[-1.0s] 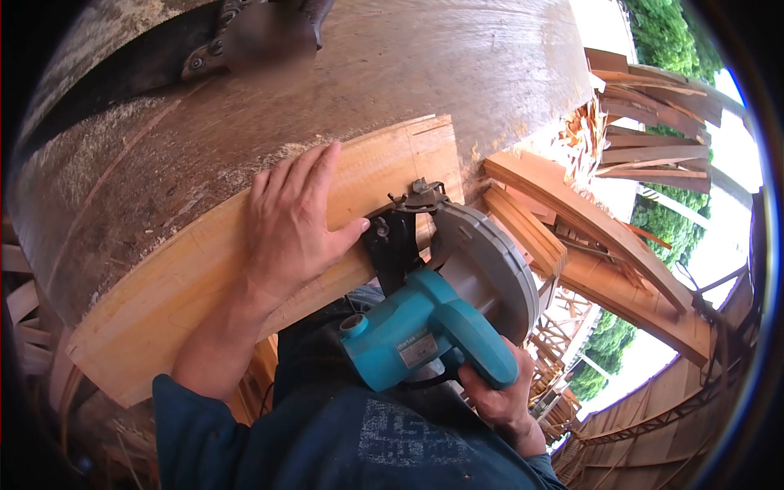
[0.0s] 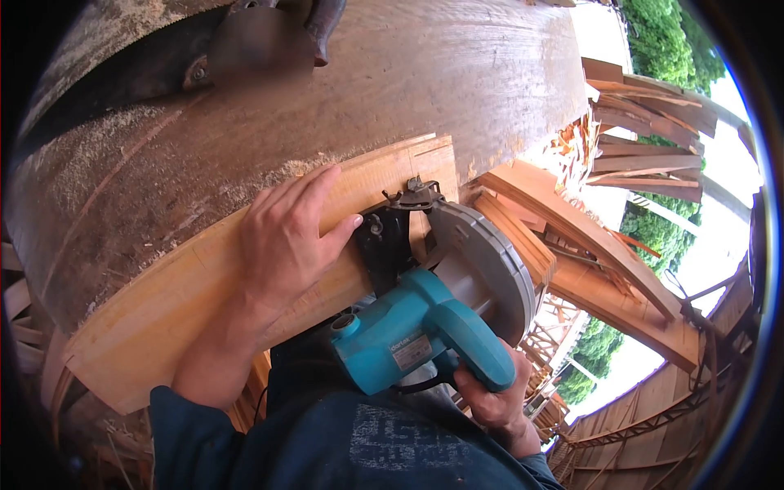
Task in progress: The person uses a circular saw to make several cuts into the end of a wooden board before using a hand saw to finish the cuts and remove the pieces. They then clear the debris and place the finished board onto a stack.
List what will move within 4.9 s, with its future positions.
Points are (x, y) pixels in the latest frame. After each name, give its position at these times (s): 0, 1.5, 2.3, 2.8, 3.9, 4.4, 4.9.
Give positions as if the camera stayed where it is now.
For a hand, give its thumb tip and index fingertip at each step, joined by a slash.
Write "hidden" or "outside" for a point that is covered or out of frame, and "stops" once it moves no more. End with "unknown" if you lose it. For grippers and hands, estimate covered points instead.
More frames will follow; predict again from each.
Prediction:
teal circular saw: (435, 300) (429, 268) (428, 245) (426, 229) (414, 160) (541, 196) (537, 85)
wide light wooden board: (243, 276) (235, 283) (229, 284) (224, 285) (214, 300) (236, 276) (258, 266)
left hand: (351, 217)/(336, 169) (286, 184)/(300, 196) (257, 179)/(289, 200) (235, 182)/(284, 205) (193, 189)/(232, 140) (278, 181)/(280, 148) (481, 236)/(473, 170)
right hand: (452, 375)/(463, 354) (454, 354)/(463, 322) (453, 337)/(464, 302) (456, 324)/(465, 294) (454, 230)/(460, 190) (610, 262)/(609, 242) (577, 129)/(580, 108)

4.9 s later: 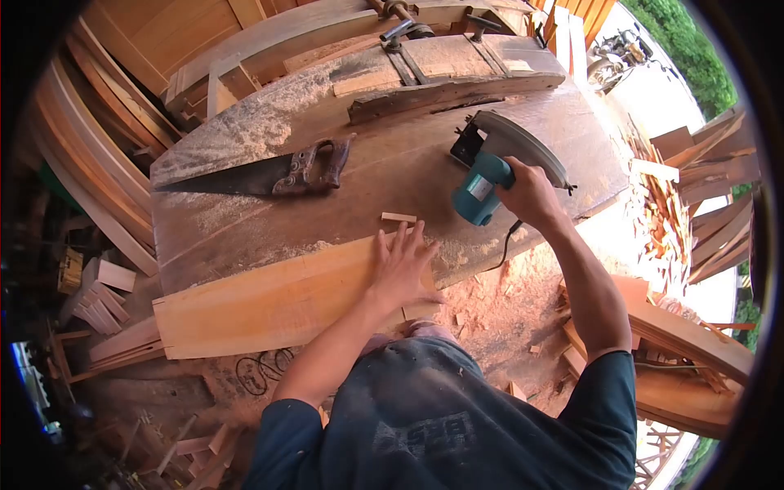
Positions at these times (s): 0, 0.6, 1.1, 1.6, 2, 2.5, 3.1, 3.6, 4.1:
wide light wooden board: (292, 294) (289, 303) (301, 296) (301, 296) (301, 296) (297, 298) (280, 302) (262, 294) (278, 284)
flat wooden offcut: (420, 282) (413, 275) (429, 274) (433, 310) (423, 335) hidden hidden hidden hidden
left hand: (444, 300)/(432, 247) (424, 256)/(407, 237) (435, 265)/(424, 267) (404, 217)/(409, 204) (449, 321)/(445, 323) (318, 318)/(303, 296) (166, 346)/(174, 349) (136, 293)/(140, 294) (252, 262)/(225, 242)
right hand: (499, 185)/(500, 166) (433, 311)/(448, 283) (451, 285)/(460, 274) (472, 327)/(468, 314) (473, 356)/(469, 323) (668, 293)/(661, 281) (427, 299)/(430, 280) (399, 239)/(417, 252) (449, 234)/(454, 227)

